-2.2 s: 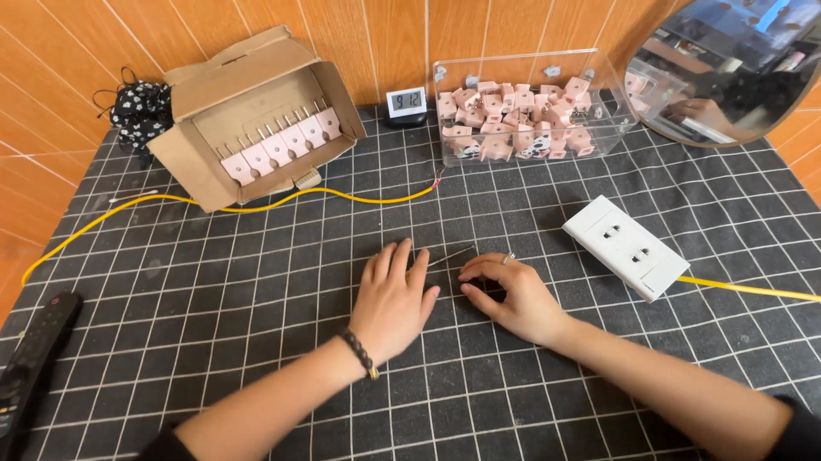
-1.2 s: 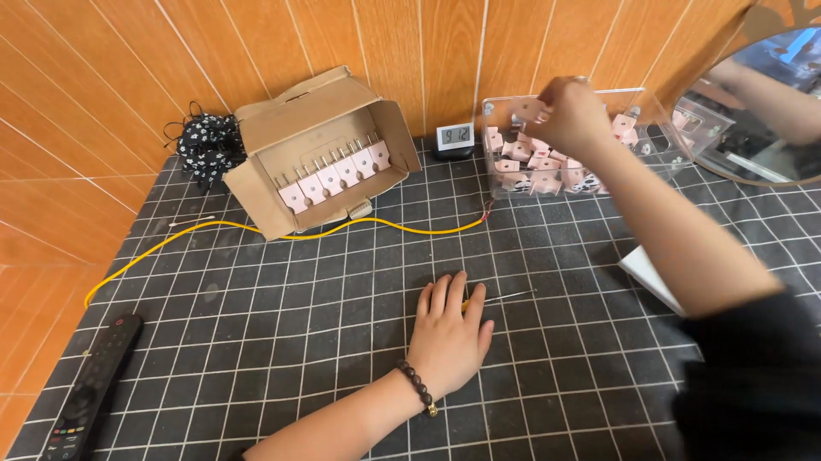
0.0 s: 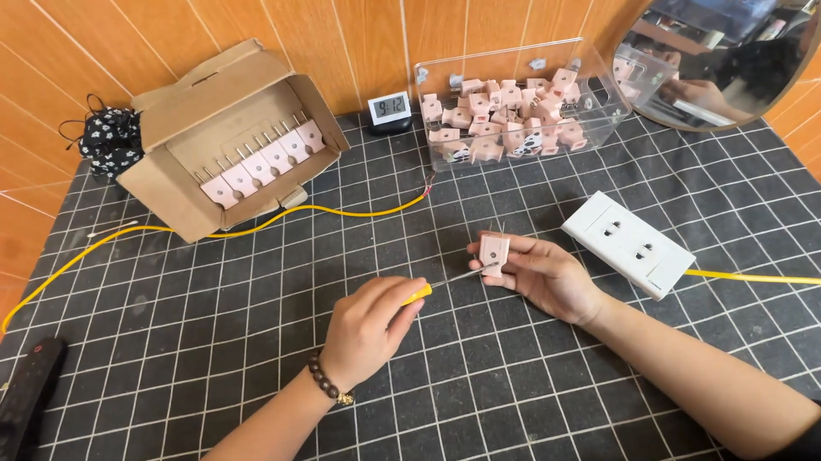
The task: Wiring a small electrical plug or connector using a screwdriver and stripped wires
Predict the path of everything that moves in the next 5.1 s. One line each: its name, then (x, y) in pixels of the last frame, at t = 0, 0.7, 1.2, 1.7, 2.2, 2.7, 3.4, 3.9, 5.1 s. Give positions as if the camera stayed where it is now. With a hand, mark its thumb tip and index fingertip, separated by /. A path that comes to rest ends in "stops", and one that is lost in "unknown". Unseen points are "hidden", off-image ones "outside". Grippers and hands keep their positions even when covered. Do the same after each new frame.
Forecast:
pink plug body: (494, 252) (491, 264) stops
left hand: (420, 301)/(428, 283) (410, 300)/(421, 287) (407, 304)/(428, 302) (416, 310)/(424, 286) (409, 308)/(430, 297) (407, 306)/(427, 295) (407, 305)/(427, 288) (408, 302)/(421, 281) (409, 302)/(417, 277)
right hand: (509, 257)/(478, 233) (511, 250)/(470, 246) (499, 259)/(475, 258) (501, 264)/(477, 256) (504, 261)/(482, 265) (499, 264)/(473, 263) stops

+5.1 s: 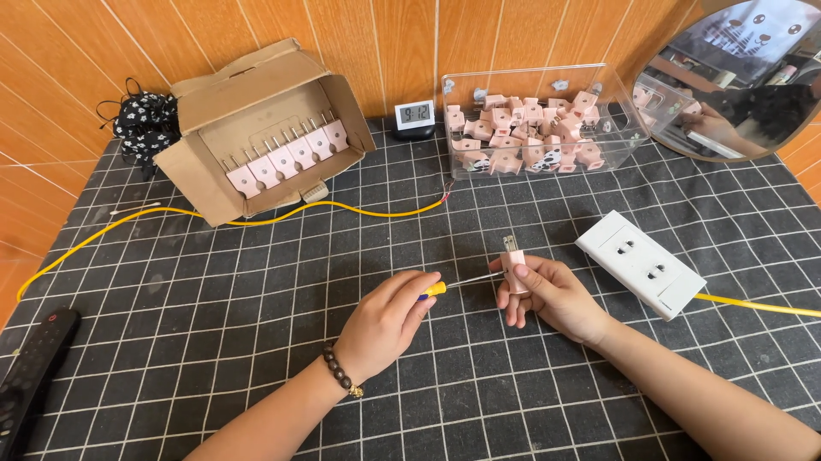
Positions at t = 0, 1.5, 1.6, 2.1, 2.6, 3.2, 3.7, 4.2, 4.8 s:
left hand: (430, 299)/(439, 274) (427, 298)/(444, 275) (425, 295)/(442, 281) (428, 293)/(441, 284) (433, 298)/(444, 288) (431, 301)/(442, 284) (437, 308)/(445, 290) stops
right hand: (517, 265)/(489, 268) (522, 274)/(504, 282) (520, 279)/(507, 291) (516, 281)/(497, 275) (516, 277)/(497, 274) (527, 263)/(492, 274) (524, 276)/(495, 280) (530, 273)/(500, 275) (526, 276)/(500, 276)

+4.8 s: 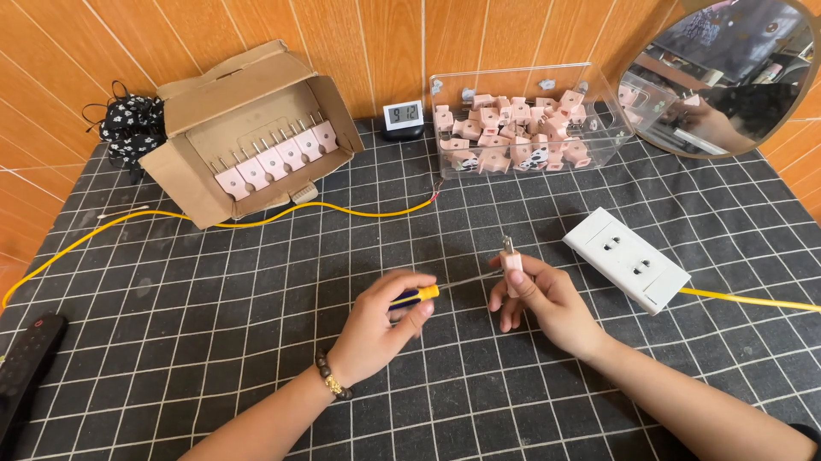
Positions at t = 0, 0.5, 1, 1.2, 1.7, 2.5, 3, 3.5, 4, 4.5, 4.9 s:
pink plug body: (512, 271) (510, 273) (513, 269) (513, 268) (515, 252) (510, 257) (504, 264) (501, 269) (505, 273) (497, 278) (503, 273)
left hand: (427, 306)/(436, 285) (427, 304)/(432, 285) (428, 305)/(438, 288) (414, 289)/(434, 287) (417, 292)/(426, 273) (414, 289)/(424, 272) (418, 293)/(435, 285) (416, 300)/(434, 294) (403, 284)/(417, 286) (415, 282)/(419, 269) (420, 293)/(426, 269)
right hand: (513, 271)/(488, 272) (511, 274)/(484, 275) (517, 266)/(487, 273) (516, 267)/(489, 265) (514, 260)/(509, 237) (528, 252)/(495, 240) (521, 261)/(490, 245) (507, 272)/(489, 249) (495, 289)/(495, 252) (490, 298)/(489, 261) (496, 285)/(495, 252)

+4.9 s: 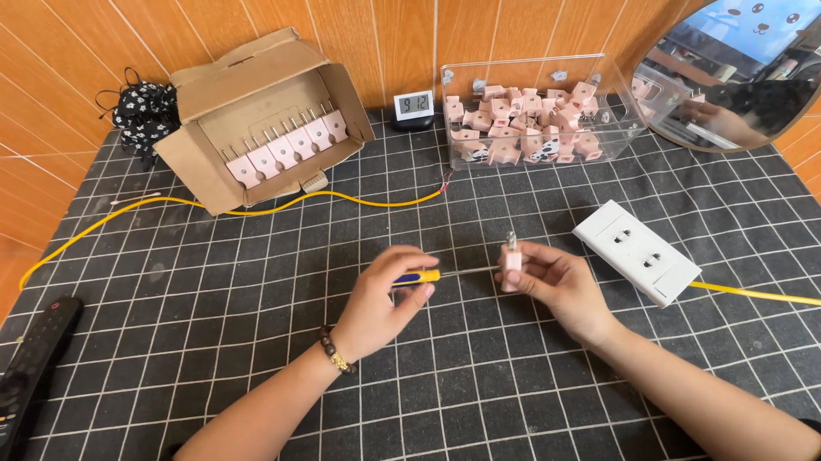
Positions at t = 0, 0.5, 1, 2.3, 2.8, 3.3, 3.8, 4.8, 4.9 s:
pink plug body: (512, 266) (511, 267) (512, 265) (511, 266) (512, 264) (521, 261) (520, 262) (542, 258) (543, 261)
left hand: (429, 284)/(435, 260) (420, 269)/(431, 263) (421, 274)/(432, 271) (428, 280)/(436, 265) (430, 278)/(438, 267) (430, 279)/(441, 279) (430, 282)/(443, 278) (428, 280)/(439, 276) (426, 279)/(436, 275)
right hand: (504, 278)/(504, 246) (502, 278)/(502, 245) (503, 277)/(503, 245) (502, 278)/(503, 246) (503, 277)/(504, 243) (517, 256)/(509, 243) (515, 255)/(501, 243) (518, 266)/(514, 243) (521, 268)/(513, 241)

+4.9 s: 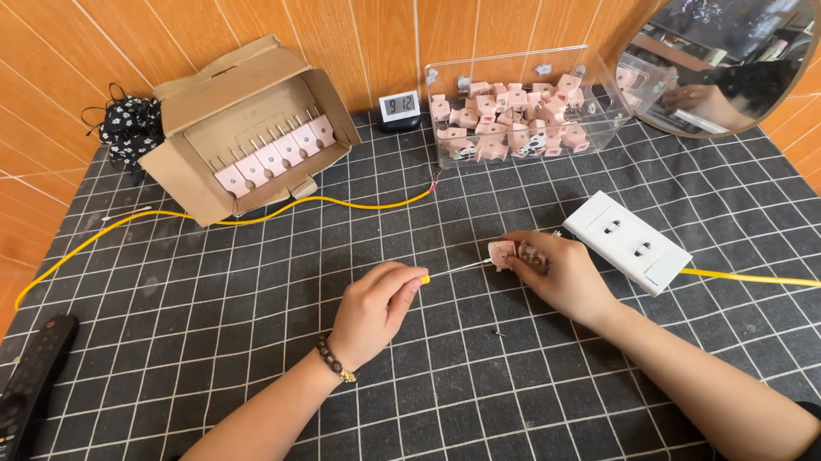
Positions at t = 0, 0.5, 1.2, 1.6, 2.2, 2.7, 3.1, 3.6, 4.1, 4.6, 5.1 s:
yellow and blue screwdriver: (426, 279) (424, 279) (425, 281) (404, 257) (413, 264) (415, 263) (419, 266) (428, 280) (434, 285) stops
pink plug body: (532, 256) (530, 255) (531, 243) stops
pink plug cover half: (502, 254) (485, 263) (475, 257) (465, 238) stops
metal plug prong with terminal screw: hidden (497, 279) (497, 279) (501, 273) (506, 267) (510, 261) (518, 252) (518, 253) (518, 262) (519, 265) (513, 264)
left hand: (417, 280)/(428, 275) (415, 279)/(426, 274) (418, 281)/(425, 275) (396, 262)/(404, 250) (403, 268)/(413, 255) (413, 275)/(414, 254) (416, 278)/(416, 258) (425, 289)/(428, 270) (426, 297)/(434, 280) (427, 293)/(439, 279) (422, 288)/(433, 279)
right hand: (513, 264)/(504, 238) (515, 256)/(507, 233) (524, 249)/(527, 210) (504, 289)/(497, 286) (499, 286)/(490, 281) (516, 257)/(503, 238) (526, 240)/(519, 244) (522, 251)/(515, 240) (521, 255)/(519, 254) (517, 258)/(506, 252) (514, 264)/(499, 252)

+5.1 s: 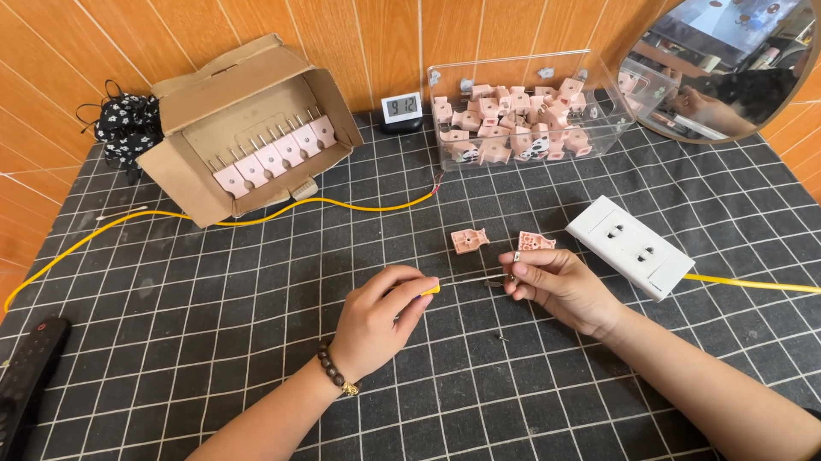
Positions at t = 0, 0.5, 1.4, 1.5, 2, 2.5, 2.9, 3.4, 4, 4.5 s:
left hand: (425, 292)/(436, 283) (426, 295)/(438, 282) (410, 280)/(424, 286) (429, 294)/(433, 276) stops

